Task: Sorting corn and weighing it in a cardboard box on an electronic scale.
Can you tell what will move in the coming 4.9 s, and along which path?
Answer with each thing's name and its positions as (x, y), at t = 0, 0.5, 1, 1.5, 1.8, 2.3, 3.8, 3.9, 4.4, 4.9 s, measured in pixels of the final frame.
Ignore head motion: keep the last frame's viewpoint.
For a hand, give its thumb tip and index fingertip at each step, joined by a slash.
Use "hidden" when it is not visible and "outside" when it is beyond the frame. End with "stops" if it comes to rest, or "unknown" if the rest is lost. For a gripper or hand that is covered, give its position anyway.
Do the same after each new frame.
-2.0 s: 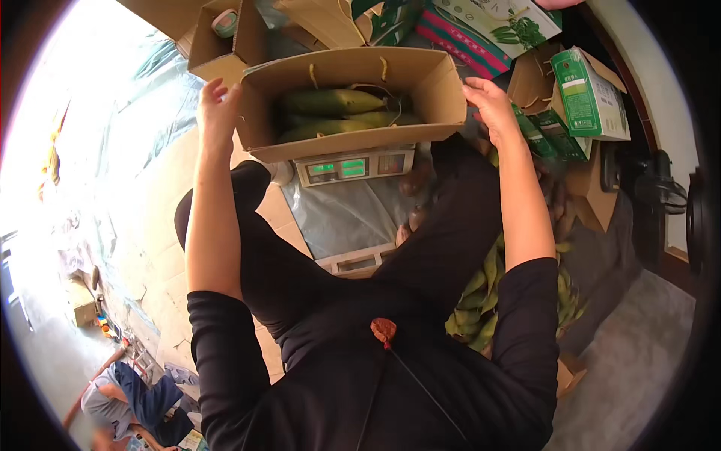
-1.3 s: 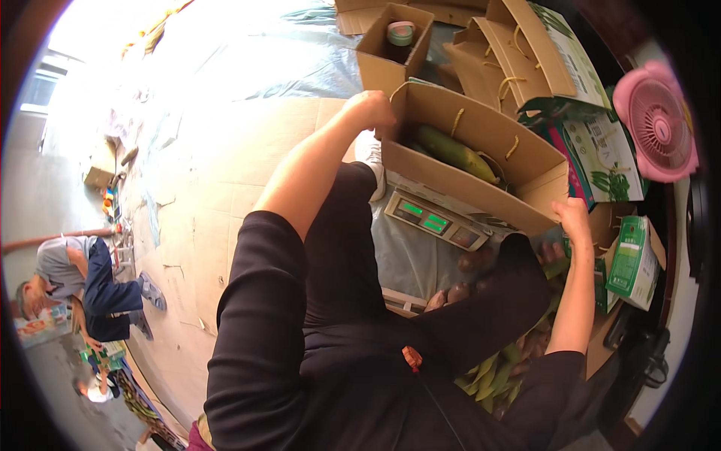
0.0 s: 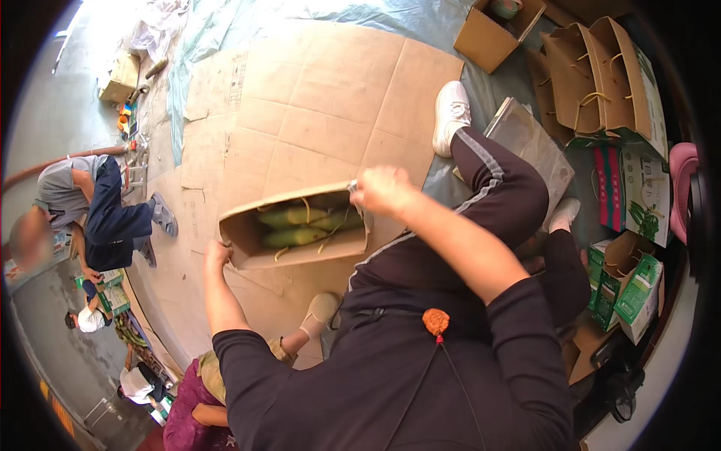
cardboard gift box with yellow rope handles: (295, 225) (282, 228) (281, 244) (271, 258) (276, 254) (281, 245) hidden hidden hidden hidden
green and white cardboard gift box with yellow handles: (640, 295) (640, 295) (640, 295) (640, 295) (640, 295) (640, 295) (641, 298) (640, 305) (639, 334) (635, 274)
left hand: (230, 251)/(227, 247) (378, 172)/(364, 160) (346, 252)/(341, 233) (305, 234)/(294, 217) (262, 235)/(248, 219) (272, 199)/(263, 190) (548, 185)/(549, 178) (548, 187)/(549, 180) (536, 193)/(544, 186) (575, 221)/(620, 207)
right hand: (357, 197)/(367, 192) (592, 196)/(587, 187) (574, 229)/(571, 223) (552, 228)/(548, 222) (558, 236)/(557, 231) (567, 230)/(566, 224) (639, 256)/(640, 267) (639, 267)/(637, 274) (625, 378)/(619, 382) (622, 385)/(633, 366)

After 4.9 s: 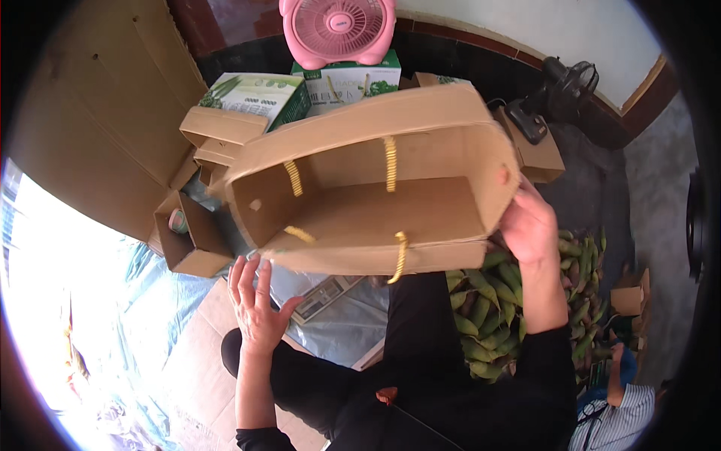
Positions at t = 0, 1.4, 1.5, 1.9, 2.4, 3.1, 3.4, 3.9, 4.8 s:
green and white cardboard gift box with yellow handles: (372, 186) (305, 239) (307, 238) (303, 239) (302, 239) (308, 240) (308, 244) (310, 243) (301, 244)
small yellow-green radish: hidden (446, 291) (446, 291) (442, 272) (417, 170) hidden hidden hidden hidden
large green radish: hidden hidden hidden hidden hidden hidden hidden (465, 275) (334, 169)
left hand: (292, 296)/(266, 259) (276, 291)/(277, 283) stops
right hand: (519, 188)/(497, 166) (462, 275)/(462, 283) (466, 274)/(464, 279) (461, 249)/(459, 252) (444, 140)/(433, 140) (303, 242)/(308, 239) (391, 201)/(390, 196) (465, 267)/(476, 269) (370, 200)/(373, 161)

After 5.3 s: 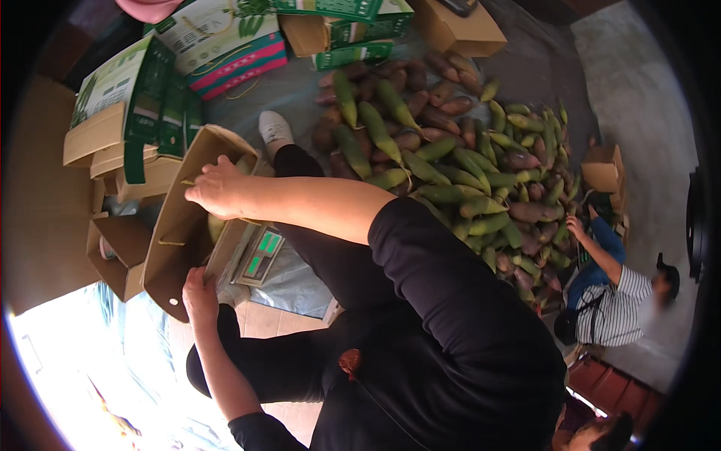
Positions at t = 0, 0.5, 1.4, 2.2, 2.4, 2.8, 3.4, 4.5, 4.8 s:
large green radish: (219, 220) (222, 210) (228, 192) stops
green radish: hidden hidden (473, 178) (218, 196) hidden hidden hidden hidden hidden
green radish: hidden hidden hidden hidden hidden hidden (449, 221) (177, 223) hidden
right hand: (209, 204)/(201, 201) (424, 152)/(418, 140) (473, 190)/(471, 164) (170, 235)/(163, 220) (190, 241)/(183, 227) (381, 151)/(374, 134) (459, 225)/(447, 208) (202, 211)/(180, 189) (331, 139)/(320, 112)

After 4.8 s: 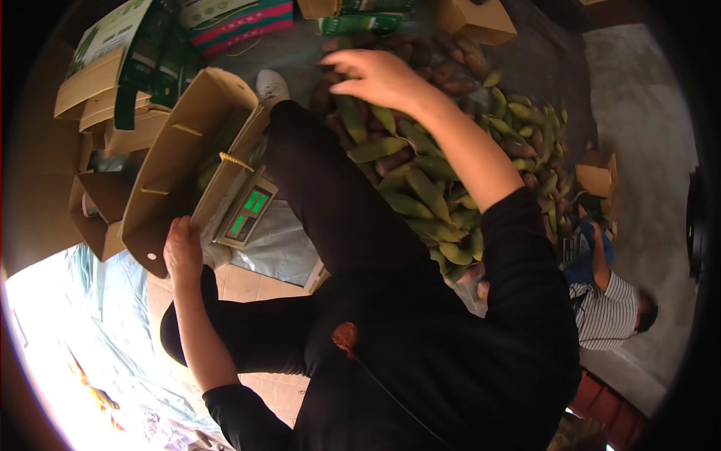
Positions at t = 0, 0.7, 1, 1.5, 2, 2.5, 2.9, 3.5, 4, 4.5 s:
tapered green radish: hidden (461, 219) (480, 186) (375, 55) (187, 182) stops
thick green radish: (426, 192) (426, 192) (426, 192) (426, 192) (426, 192) (426, 192) (426, 192) (425, 187) (335, 63) (184, 200)
right hand: (338, 92)/(331, 65) (460, 204)/(462, 200) (488, 171)/(489, 171) (453, 26)/(429, 23) (195, 112)/(198, 99) (432, 145)/(435, 140) (437, 209)/(445, 191) (432, 207)/(439, 184) (359, 95)/(355, 53) (189, 189)/(162, 151)

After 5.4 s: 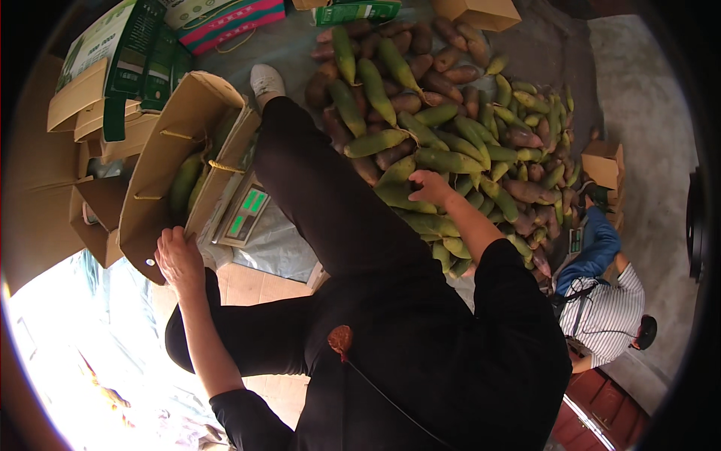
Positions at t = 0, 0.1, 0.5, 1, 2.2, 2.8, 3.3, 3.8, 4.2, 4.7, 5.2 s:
long green radish: (403, 200) (403, 200) (400, 193) (369, 65) (202, 140) stops
pale green radish with long root: hidden hidden hidden hidden hidden hidden (433, 131) (398, 63) (261, 23) (221, 112) (201, 171)
right hand: (410, 198)/(411, 179) (404, 205)/(402, 182) (406, 205)/(400, 182) (380, 80)/(389, 43) (296, 78)/(298, 64) (409, 138)/(412, 138) (420, 121)/(421, 121) (408, 19)/(407, 18) outside (150, 116)/(150, 117) (350, 52)/(345, 49)

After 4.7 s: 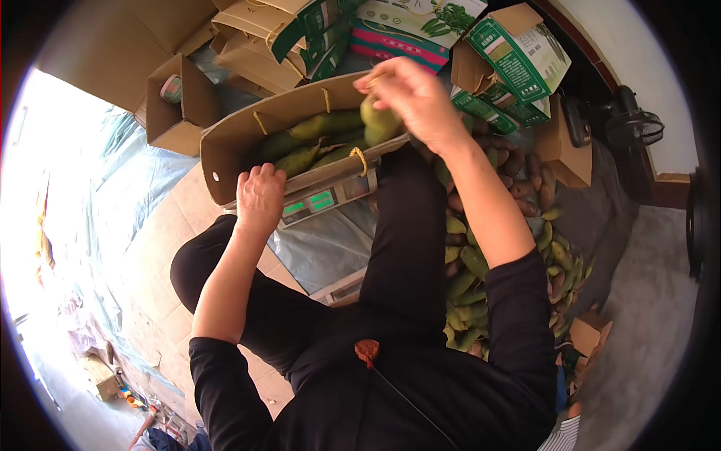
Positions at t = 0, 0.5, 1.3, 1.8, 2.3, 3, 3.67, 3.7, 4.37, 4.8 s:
green and white cardboard gift box with yellow handles: (302, 139) (311, 137) (312, 135) (312, 138) (306, 139) (305, 138) (305, 138) (305, 137) (269, 137) (139, 217)
long green radish: (327, 124) (327, 124) (327, 124) (327, 124) (327, 124) (327, 124) (327, 124) (327, 124) (308, 119) (155, 160)
pale green radish with long root: (380, 118) (324, 145) (324, 145) (324, 145) (324, 145) (324, 145) (324, 145) (324, 145) (286, 147) (137, 221)
left hand: (279, 189)/(277, 185) (274, 185)/(271, 180) (272, 190)/(261, 175) (259, 179)/(245, 176) (251, 177)/(240, 179) (243, 174)/(235, 168) (215, 161)/(206, 162) (218, 161)/(210, 161) (195, 155)/(196, 162) (87, 262)/(94, 256)
right hand: (379, 80)/(371, 79) (493, 152)/(488, 147) (459, 265)/(463, 261) (446, 227)/(444, 210) (445, 233)/(446, 212) (459, 228)/(468, 205) (406, 94)/(408, 90) (401, 95)/(404, 90) (373, 72)/(376, 66) (177, 75)/(193, 59)

